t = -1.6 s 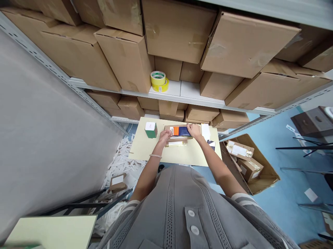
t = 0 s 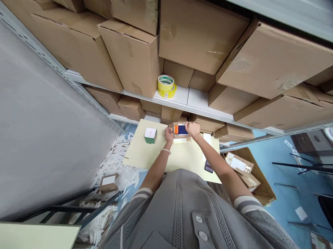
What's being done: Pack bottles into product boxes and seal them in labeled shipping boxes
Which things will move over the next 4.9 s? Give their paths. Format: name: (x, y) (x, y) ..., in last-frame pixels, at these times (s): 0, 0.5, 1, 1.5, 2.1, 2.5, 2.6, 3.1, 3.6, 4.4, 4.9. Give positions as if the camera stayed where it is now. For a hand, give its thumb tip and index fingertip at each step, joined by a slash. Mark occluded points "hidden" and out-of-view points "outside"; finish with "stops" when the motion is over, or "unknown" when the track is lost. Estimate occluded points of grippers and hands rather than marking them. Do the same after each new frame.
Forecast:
blue and orange tape dispenser: (182, 129) (184, 130) (186, 136) (171, 161) (168, 161) (169, 161) (170, 161) (174, 159) (201, 159) (203, 162) (202, 163)
small brown cardboard shipping box: (180, 134) (182, 134) (184, 142) (171, 166) (170, 168) (171, 170) (173, 170) (174, 168) (176, 165) (180, 165) (178, 162)
left hand: (172, 130)/(171, 129) (180, 139)/(176, 124) (181, 148)/(178, 130) (164, 172)/(162, 151) (161, 171)/(158, 151) (164, 165)/(159, 150) (166, 166)/(161, 150) (168, 166)/(165, 150) (168, 165)/(166, 150) (167, 167)/(167, 149) (183, 171)/(187, 159)
right hand: (187, 123)/(189, 128) (189, 123)/(191, 128) (191, 127)/(193, 133) (167, 156)/(174, 158) (167, 165)/(169, 165) (167, 162)/(168, 164) (167, 159)/(170, 162) (172, 162)/(176, 162) (205, 163)/(208, 165) (199, 163)/(205, 162) (196, 163)/(202, 164)

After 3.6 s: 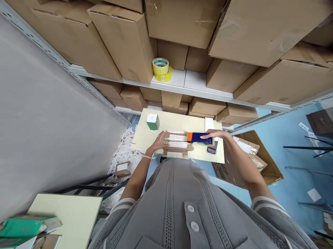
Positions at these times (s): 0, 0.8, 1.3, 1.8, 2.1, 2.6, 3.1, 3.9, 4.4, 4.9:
blue and orange tape dispenser: (200, 138) (204, 142) (203, 143) (208, 144) (212, 144) (199, 77) (190, 79) (192, 82) stops
left hand: (170, 145)/(168, 133) (170, 148)/(169, 132) (185, 151)/(188, 140) unknown
right hand: (203, 139)/(207, 142) (199, 143)/(206, 142) (196, 142)/(202, 144) unknown

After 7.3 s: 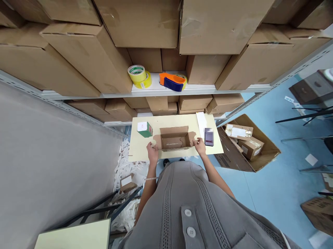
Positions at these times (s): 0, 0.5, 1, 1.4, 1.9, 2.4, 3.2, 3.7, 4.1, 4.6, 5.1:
small brown cardboard shipping box: (175, 140) (174, 140) (175, 140) (176, 141) (175, 142) (172, 140) (174, 139) (174, 144) (135, 194) outside outside
left hand: (157, 145)/(153, 141) (155, 147)/(162, 143) (165, 147)/(162, 141) (168, 152)/(162, 141) (166, 153)/(161, 142) (147, 157)/(138, 147) (158, 151)/(154, 142) (165, 155)/(159, 147) (137, 220)/(121, 220) outside outside
right hand: (194, 140)/(196, 139) (187, 141)/(184, 141) (183, 149)/(188, 137) (181, 153)/(189, 136) (180, 151)/(187, 136) (172, 147)/(178, 134) (189, 141)/(196, 133) (186, 149)/(186, 137) (151, 181)/(144, 168) outside outside

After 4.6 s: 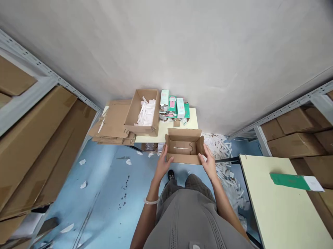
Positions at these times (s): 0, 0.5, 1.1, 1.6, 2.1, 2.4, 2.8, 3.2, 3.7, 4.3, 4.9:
small brown cardboard shipping box: (184, 147) (178, 131) (175, 126) (176, 130) (175, 130) (175, 129) (175, 129) (174, 129) (174, 130) stops
handful of white paper strips: hidden hidden hidden hidden hidden hidden hidden (148, 123) (143, 104) (178, 127) (174, 131)
left hand: (174, 157)/(168, 145) (169, 138)/(164, 128) (166, 127)/(168, 119) (151, 116)/(146, 109) (154, 128)/(153, 121) (157, 124)/(156, 124) (154, 121)/(150, 119) (154, 121)/(153, 119) (142, 104)/(141, 103) (179, 126)/(181, 124) (149, 119)/(147, 113)
right hand: (201, 154)/(204, 144) (187, 136)/(192, 127) (184, 134)/(188, 126) (182, 134)/(187, 130) (182, 135)/(186, 130) (183, 134)/(186, 130) (183, 133)/(186, 128) (183, 135)/(186, 129) (184, 135)/(186, 129) (183, 136)/(186, 129) (183, 138)/(187, 133)

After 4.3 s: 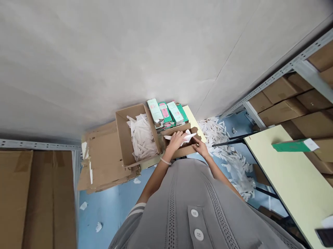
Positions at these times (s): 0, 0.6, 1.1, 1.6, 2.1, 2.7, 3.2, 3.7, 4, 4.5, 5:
small brown cardboard shipping box: (180, 141) (181, 141) (182, 142) (198, 142) (266, 161) (322, 185) (325, 185) (328, 185) outside outside outside
green and pink product box: (295, 146) (295, 146) (295, 146) (295, 146) (295, 146) (295, 146) (295, 146) (295, 146) (298, 143) (296, 137) outside
handful of white paper strips: (183, 137) (180, 143) (182, 142) (199, 141) (266, 158) (312, 182) (314, 182) (315, 182) (315, 182) (315, 182) hidden
left hand: (186, 139)/(187, 134) (149, 143)/(142, 136) (144, 139)/(146, 140) (195, 146)/(197, 140) (254, 155)/(254, 148) (311, 169)/(316, 164) (315, 172)/(318, 167) (332, 168)/outside (316, 153)/(317, 142) (311, 136)/(303, 123) outside
right hand: (193, 146)/(192, 136) (194, 147)/(194, 139) (197, 144)/(196, 139) (219, 149)/(217, 144) (294, 180)/(289, 173) outside outside outside outside outside outside

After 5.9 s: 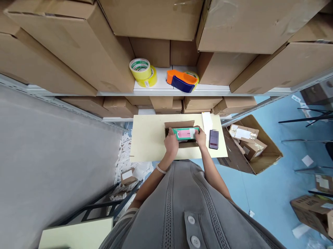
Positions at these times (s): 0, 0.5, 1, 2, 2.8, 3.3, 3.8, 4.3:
left hand: (175, 135)/(171, 127) (174, 138)/(166, 131) (169, 138)/(163, 129) (178, 154)/(170, 133) (168, 136)/(164, 127) (169, 137)/(164, 125) (169, 138)/(171, 128) (181, 144)/(179, 133)
right hand: (197, 131)/(196, 128) (190, 134)/(190, 132) (195, 134)/(198, 126) (182, 153)/(188, 132) (189, 138)/(189, 132) (189, 138)/(187, 132) (192, 136)/(191, 126) (183, 141)/(185, 131)

